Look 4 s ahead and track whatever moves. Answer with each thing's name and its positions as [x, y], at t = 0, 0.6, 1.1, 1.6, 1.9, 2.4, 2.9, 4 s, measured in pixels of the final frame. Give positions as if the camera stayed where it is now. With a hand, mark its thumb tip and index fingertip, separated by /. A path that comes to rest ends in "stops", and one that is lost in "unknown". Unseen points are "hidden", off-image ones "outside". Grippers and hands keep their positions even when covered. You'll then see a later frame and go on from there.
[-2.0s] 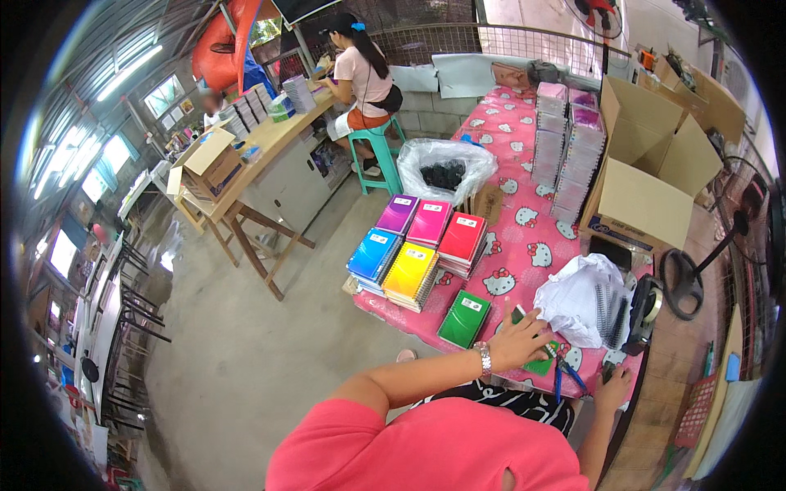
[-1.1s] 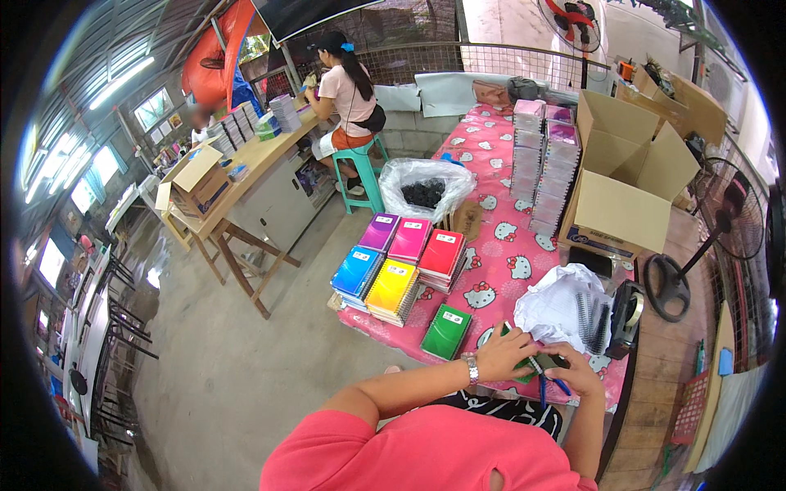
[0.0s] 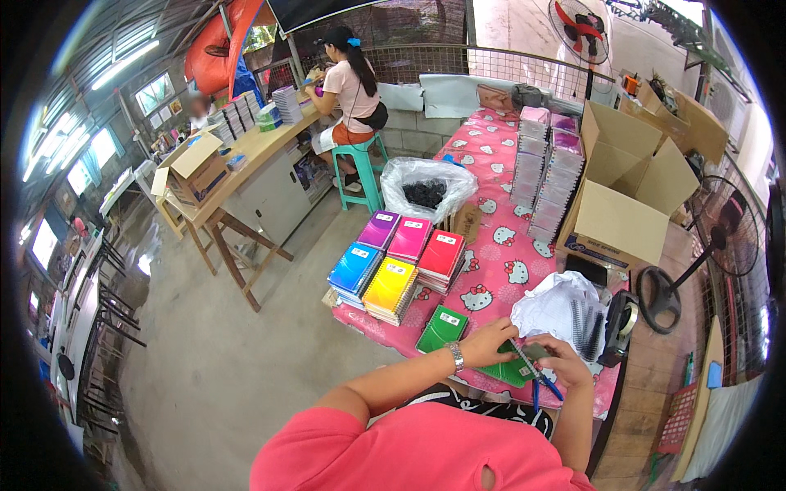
blue-handled pliers: [540, 384] [540, 384] [540, 384] [537, 388] [567, 378] [508, 365] [516, 375] [540, 383]
dark green flat scraper tool: [536, 351] [580, 368] [584, 397] stops
green notebook: [517, 351] [521, 354] [517, 340] [518, 340] [521, 340] [521, 337] [516, 330] [439, 332]
left hand: [514, 357]/[513, 338] [510, 347]/[511, 333] [496, 338]/[494, 332] [499, 338]/[496, 330] [500, 344]/[497, 335] [489, 345]/[494, 336] [481, 338]/[486, 328] [437, 337]/[435, 314]
right hand: [544, 366]/[535, 344] [571, 378]/[578, 365] [545, 394]/[559, 382] [530, 405]/[552, 382] [549, 391]/[574, 371] [496, 385]/[514, 354] [514, 381]/[513, 360] [573, 327]/[581, 318]

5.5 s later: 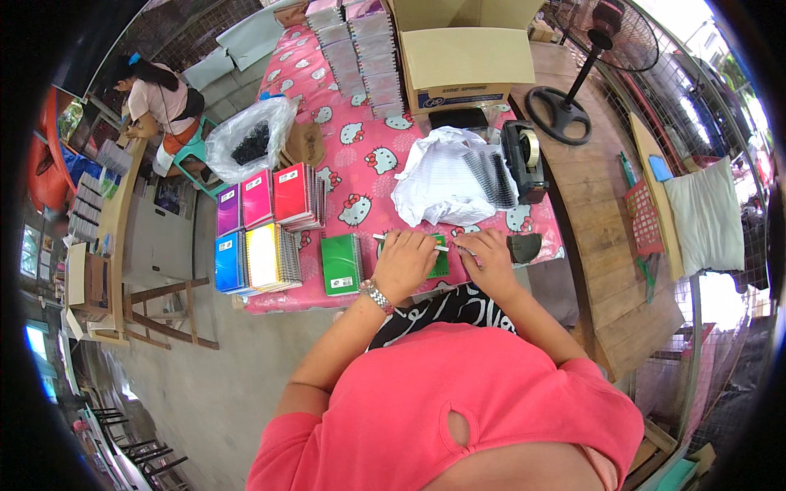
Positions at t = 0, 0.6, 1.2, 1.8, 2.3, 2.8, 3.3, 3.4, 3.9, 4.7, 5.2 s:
blue-handled pliers: [473, 263] [473, 263] [473, 263] [473, 263] [473, 263] [473, 263] [473, 263] [473, 263] [473, 263] [473, 263] [486, 243]
dark green flat scraper tool: [524, 248] [524, 248] [524, 248] [524, 248] [515, 235] [464, 243] [461, 239] [462, 245] [441, 238] [523, 236] [536, 236]
left hand: [434, 255]/[430, 244] [435, 253]/[432, 243] [434, 254]/[431, 244] [444, 260]/[445, 245] [439, 259]/[435, 246] [437, 268]/[429, 251] [436, 268]/[426, 248] [438, 268]/[426, 247] [415, 255]/[404, 238] [390, 248]/[386, 238] [390, 245]/[385, 235]
right hand: [463, 251]/[459, 241] [466, 253]/[459, 244] [456, 260]/[454, 245] [464, 254]/[461, 235] [507, 250]/[512, 229] [462, 263]/[446, 248] [458, 262]/[442, 247] [460, 261]/[442, 246] [445, 248]/[428, 235] [506, 248]/[523, 224] [469, 260]/[482, 233]

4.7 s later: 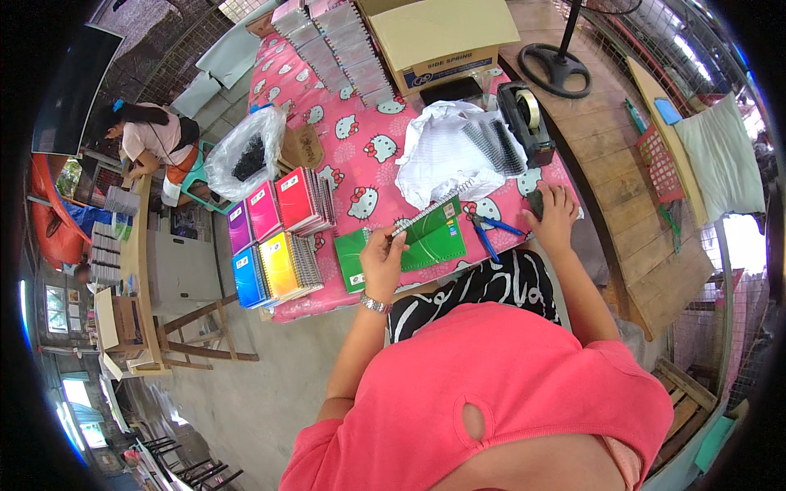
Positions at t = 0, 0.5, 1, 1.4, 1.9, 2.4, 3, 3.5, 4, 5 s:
blue-handled pliers: [488, 230] [494, 217] [425, 258] [437, 265] [491, 230] stops
green notebook: [429, 221] [428, 220] [431, 215] [424, 209] [359, 258] stops
green notebook: [435, 247] [435, 247] [435, 247] [435, 247] [435, 247] [435, 247] [435, 247] [454, 238] stops
black spiral coil: hidden hidden hidden hidden hidden [489, 131] [466, 187] [468, 217] [467, 220] [461, 223]
left hand: [403, 235]/[397, 226] [402, 232]/[396, 223] [400, 234]/[398, 225] [396, 240]/[395, 231] [341, 279]/[332, 277] [350, 284]/[340, 282] [441, 265]/[444, 251] [438, 264]/[440, 254] [440, 264]/[442, 251] [430, 246]/[434, 230]
right hand: [523, 216]/[536, 189] [485, 235]/[495, 206] [432, 270]/[425, 237] [430, 264]/[419, 250] [486, 214]/[488, 200] [489, 149]/[491, 142] [479, 194]/[471, 180] [479, 228]/[471, 214] [477, 233]/[468, 219] [475, 234]/[466, 221]

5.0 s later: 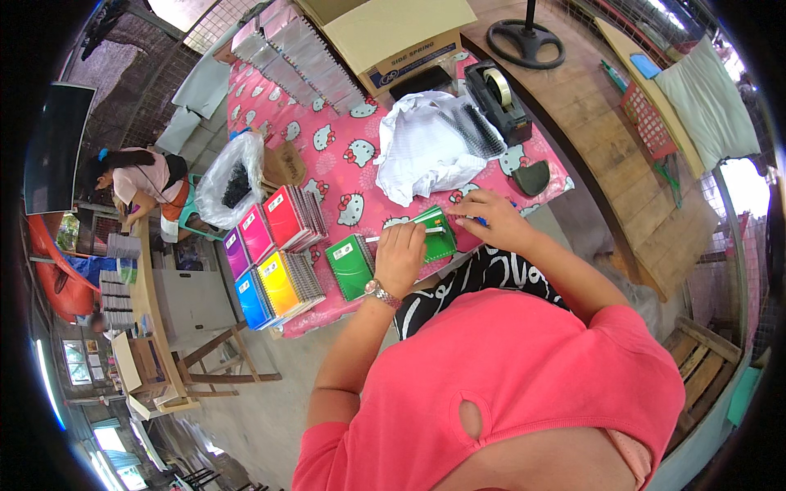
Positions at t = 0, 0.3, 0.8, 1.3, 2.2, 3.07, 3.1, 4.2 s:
dark green flat scraper tool: [531, 178] [531, 178] [531, 178] [531, 178] [456, 225] [444, 216] [442, 218] [512, 180]
black spiral coil: [447, 214] [446, 214] [436, 219] [437, 226] hidden hidden hidden hidden
left hand: [421, 241]/[421, 226] [430, 233]/[425, 223] [429, 232]/[426, 220] [437, 236]/[435, 222] [437, 243]/[426, 227] [425, 237]/[409, 222] [423, 236]/[406, 222] [401, 232]/[391, 222]
right hand: [463, 223]/[452, 212] [464, 223]/[453, 212] [466, 224]/[443, 213] [449, 224]/[444, 206] [474, 229]/[447, 221] [451, 231]/[433, 219] [449, 230]/[431, 219] [503, 196]/[502, 174]

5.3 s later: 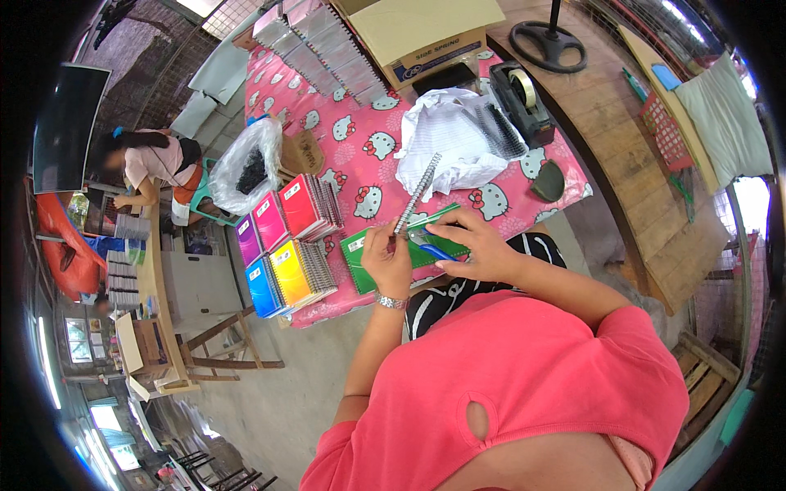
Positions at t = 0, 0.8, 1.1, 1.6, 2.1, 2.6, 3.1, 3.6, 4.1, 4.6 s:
blue-handled pliers: [431, 248] [498, 225] stops
dark green flat scraper tool: [548, 182] [548, 182] [548, 182] [548, 182] [548, 182] [548, 182] [548, 182] [548, 182] [548, 182] [495, 192]
green notebook: [418, 196] [375, 266] [374, 254] [368, 257] stops
black spiral coil: hidden hidden hidden [490, 115] [468, 172] [466, 197] [460, 213] [452, 220] hidden hidden
left hand: [399, 232]/[395, 218] [358, 238]/[357, 232] [366, 257]/[348, 235] [366, 260]/[349, 241] [439, 257]/[439, 240] [431, 249]/[438, 236] [441, 232]/[434, 221] [445, 229]/[437, 220] [453, 235]/[451, 220] [445, 236]/[440, 221]
right hand: [443, 265]/[430, 228] [488, 214]/[484, 195] [487, 143]/[490, 133] [495, 124]/[494, 117] [485, 186]/[480, 178] [487, 205]/[473, 193] [476, 222]/[466, 208] [471, 227]/[463, 216] [486, 206]/[481, 196] [498, 205]/[488, 194]

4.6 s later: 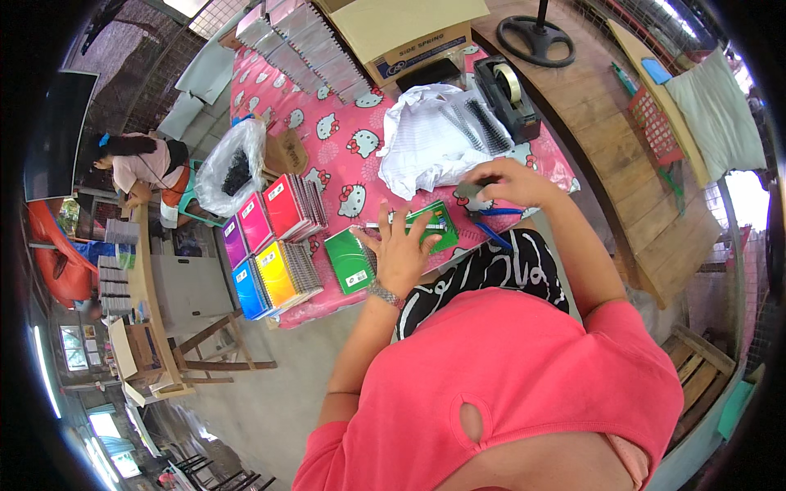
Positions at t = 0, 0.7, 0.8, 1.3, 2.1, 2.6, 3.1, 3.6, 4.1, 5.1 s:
blue-handled pliers: [488, 221] [488, 221] [488, 221] [488, 221] [488, 221] [485, 225] [417, 247] [455, 218] [474, 215] [474, 215]
dark green flat scraper tool: [474, 191] [430, 201] [423, 208] [409, 216] [466, 188] [504, 174] stops
green notebook: [411, 226] [414, 225] [415, 227] [417, 222] [415, 218] [420, 211] [420, 204] [361, 217] [349, 260] [347, 258]
left hand: [429, 233]/[424, 219] [428, 235]/[413, 220] [428, 236]/[413, 220] [403, 233]/[391, 221] [398, 230]/[388, 222] [394, 227]/[389, 217] [397, 228]/[393, 217] [350, 246]/[341, 237] [339, 284]/[327, 279] [421, 239]/[421, 225]
right hand: [483, 202]/[473, 190] [451, 216]/[438, 208] [453, 211]/[436, 209] [437, 212]/[418, 209] [474, 198]/[470, 184] [492, 237]/[490, 212] [432, 261]/[418, 225] [449, 235]/[444, 208] [462, 144]/[468, 130] [455, 142]/[458, 133]

